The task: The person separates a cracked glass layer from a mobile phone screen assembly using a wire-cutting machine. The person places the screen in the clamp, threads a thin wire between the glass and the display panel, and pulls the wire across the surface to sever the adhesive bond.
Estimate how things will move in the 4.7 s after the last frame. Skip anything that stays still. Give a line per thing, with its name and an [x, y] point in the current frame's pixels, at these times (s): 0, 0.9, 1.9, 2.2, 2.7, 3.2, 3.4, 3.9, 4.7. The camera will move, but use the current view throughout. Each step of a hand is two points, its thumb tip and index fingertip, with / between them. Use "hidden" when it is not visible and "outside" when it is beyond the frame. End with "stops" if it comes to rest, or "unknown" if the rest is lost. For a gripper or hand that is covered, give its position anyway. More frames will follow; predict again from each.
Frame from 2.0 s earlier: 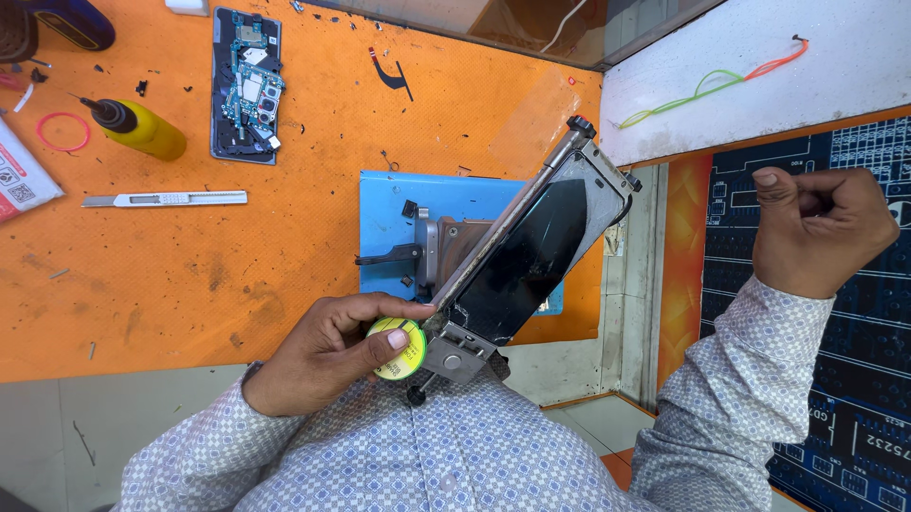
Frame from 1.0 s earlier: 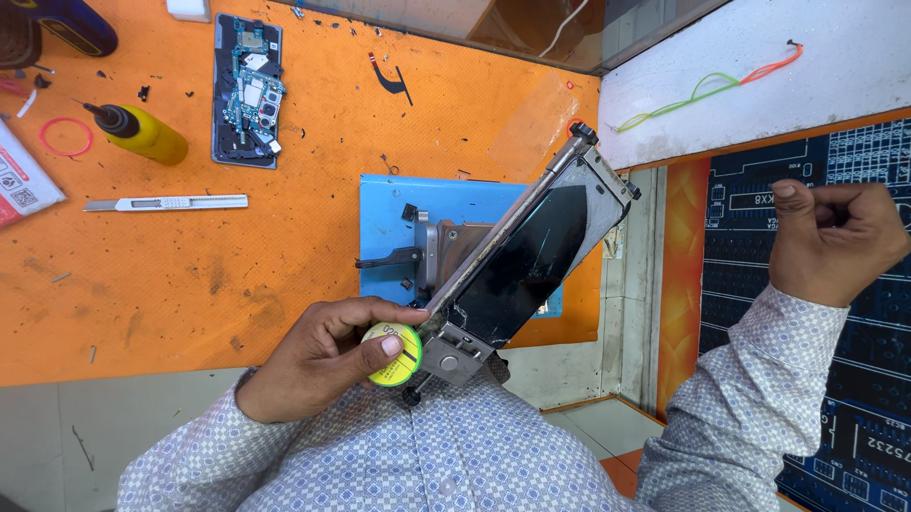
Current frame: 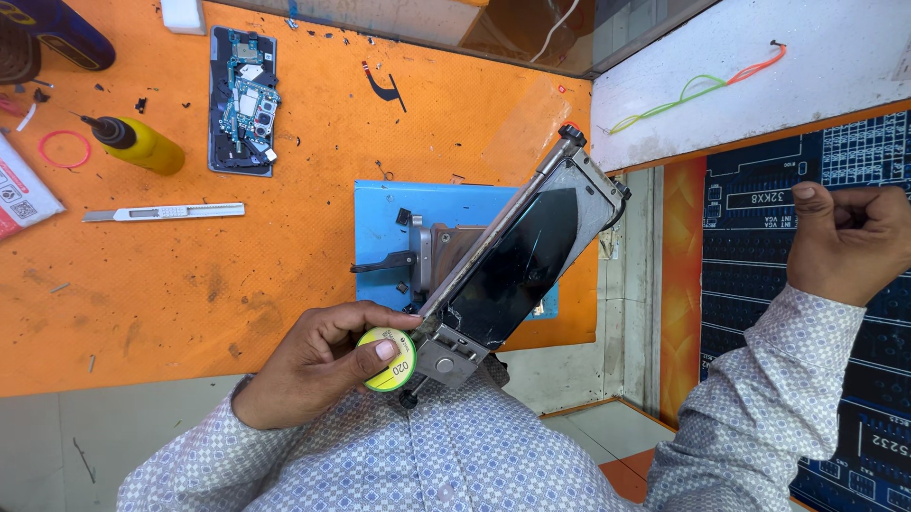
right hand: [799, 205]/[822, 224] [824, 211]/[843, 223] [849, 223]/[868, 232] [860, 215]/[876, 224] [886, 197]/[876, 208] [896, 215]/[883, 213] [893, 219]/[882, 217] [885, 223]/[879, 219] [885, 223]/[886, 218]

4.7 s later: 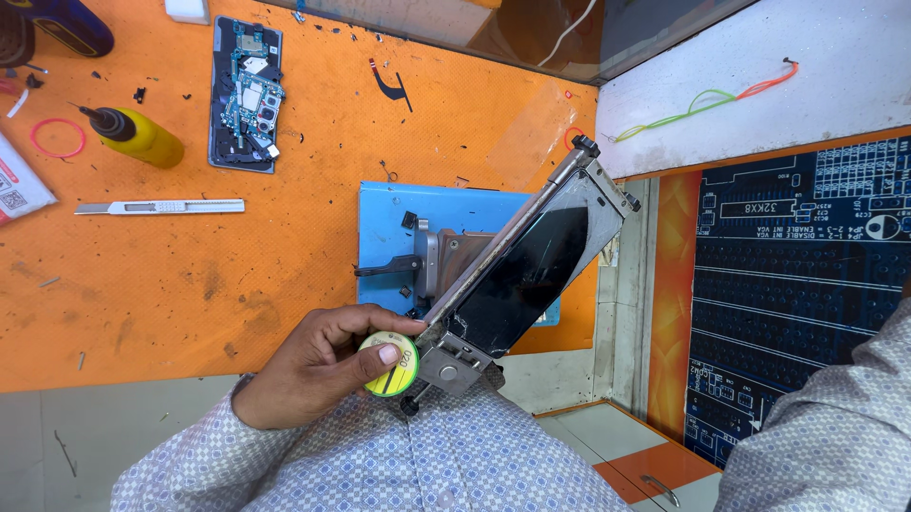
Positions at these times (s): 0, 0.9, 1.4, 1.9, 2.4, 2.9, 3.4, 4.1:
left hand: [395, 351]/[419, 333] [393, 354]/[416, 333] [396, 346]/[420, 328] [392, 346]/[414, 329] [388, 346]/[413, 328] [371, 345]/[393, 326] [377, 352]/[402, 333] [381, 353]/[405, 336]
right hand: [881, 238]/[881, 233] [854, 228]/[865, 220] [707, 250]/[696, 184] [752, 254]/[731, 264] [684, 181]/[692, 196] [643, 193]/[684, 210] [655, 196]/[698, 232] [685, 204]/[717, 231]

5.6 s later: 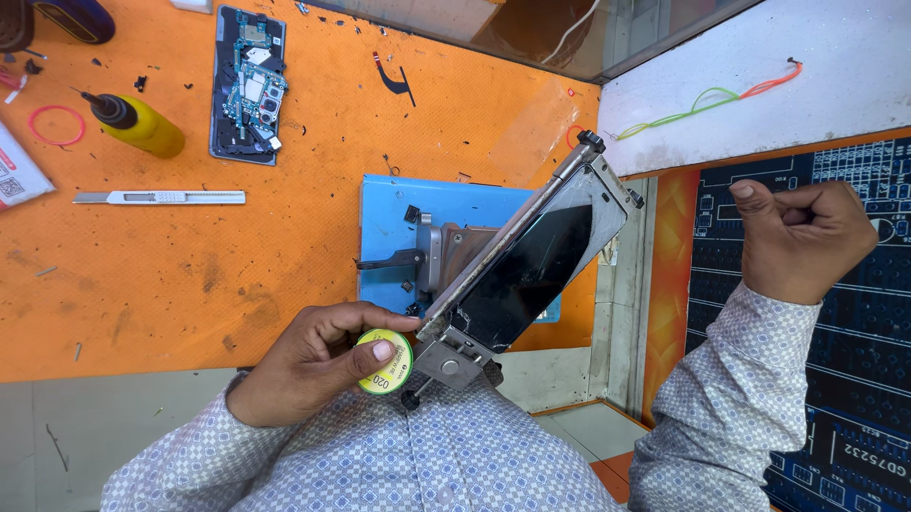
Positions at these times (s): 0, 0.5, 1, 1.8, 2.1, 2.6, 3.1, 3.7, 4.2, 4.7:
right hand: [736, 195]/[766, 217] [756, 205]/[784, 223] [766, 205]/[792, 226] [782, 223]/[805, 248] [792, 222]/[814, 246] [807, 224]/[828, 243] [823, 221]/[845, 239] [845, 220]/[859, 232] [853, 228]/[860, 232] [858, 237]/[876, 245]

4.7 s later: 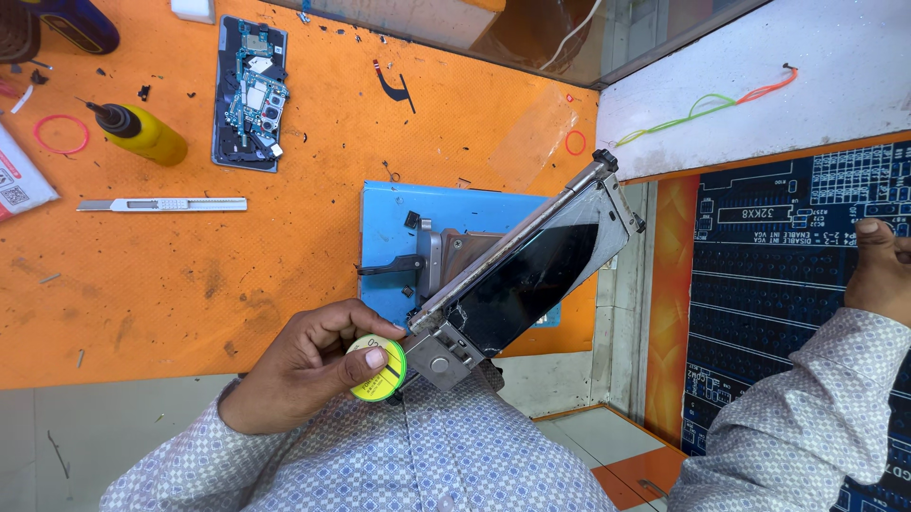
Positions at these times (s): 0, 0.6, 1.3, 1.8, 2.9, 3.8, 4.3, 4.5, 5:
yellow and green wire spool: [376, 367] [374, 367] [370, 361] [369, 359] [357, 360] [364, 369] stops
left hand: [381, 354]/[397, 340] [379, 353]/[395, 339] [371, 347]/[388, 330] [369, 345]/[386, 328] [359, 345]/[375, 331] [371, 353]/[387, 340] stops
right hand: [859, 239]/[877, 248] [861, 250]/[881, 263] [856, 230]/[810, 241] [702, 288]/[689, 297] [636, 236]/[689, 264] [679, 236]/[715, 273] [699, 247]/[731, 273] [703, 248]/[736, 274] [721, 241]/[753, 276]

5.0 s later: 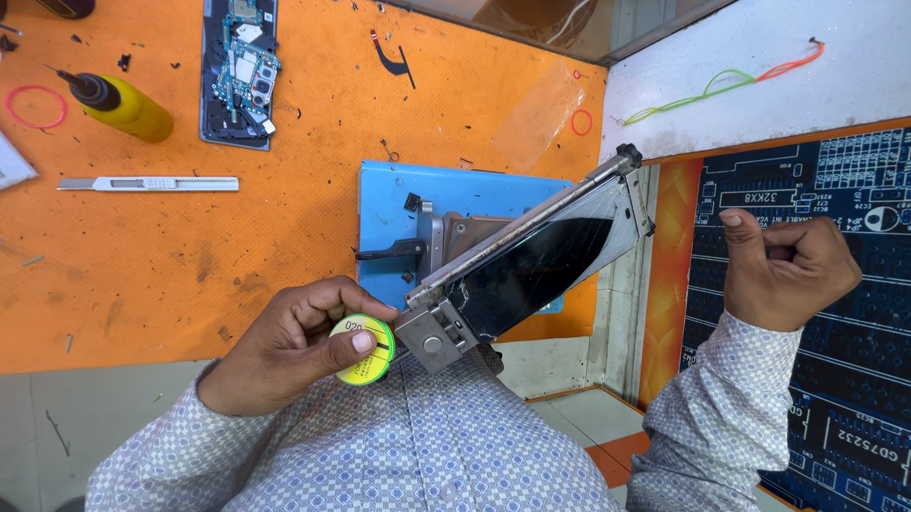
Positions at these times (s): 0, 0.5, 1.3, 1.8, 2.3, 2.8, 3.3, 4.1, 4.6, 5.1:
right hand: [727, 224]/[757, 260] [742, 238]/[767, 271] [763, 234]/[789, 271] [773, 238]/[800, 273] [785, 243]/[805, 275] [798, 245]/[816, 279] [806, 258]/[830, 292] [815, 270]/[836, 300] [829, 265]/[841, 293] [829, 270]/[843, 298]

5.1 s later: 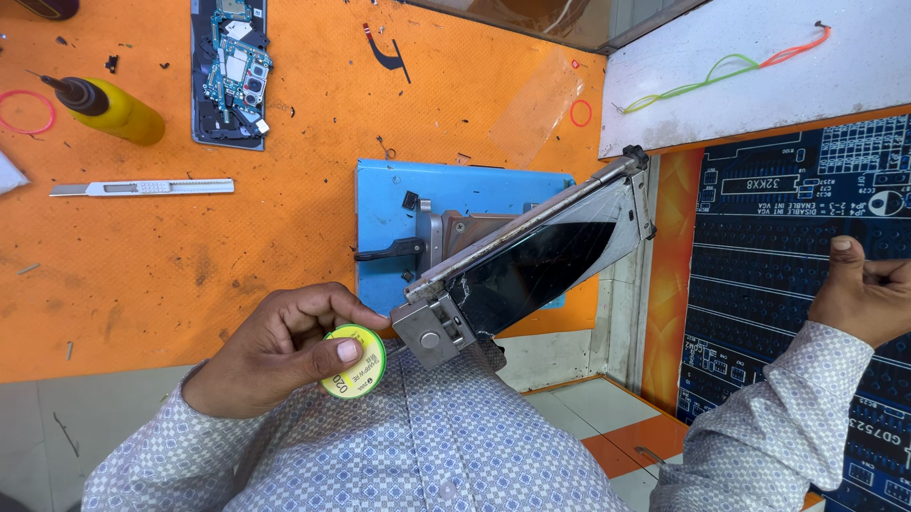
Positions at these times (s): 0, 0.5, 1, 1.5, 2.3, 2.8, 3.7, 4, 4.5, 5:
left hand: [357, 346]/[381, 329] [357, 346]/[381, 331] [355, 346]/[380, 329] [355, 341]/[377, 323] [345, 339]/[366, 318] [342, 337]/[364, 312] [346, 343]/[371, 327] stops
right hand: [834, 259]/[848, 288] [839, 260]/[852, 289] [842, 264]/[852, 293] [744, 227]/[748, 219] [849, 250]/[817, 265] [646, 225]/[690, 257] [688, 207]/[710, 253] [697, 218]/[717, 262] [727, 219]/[740, 262] [742, 228]/[757, 270]

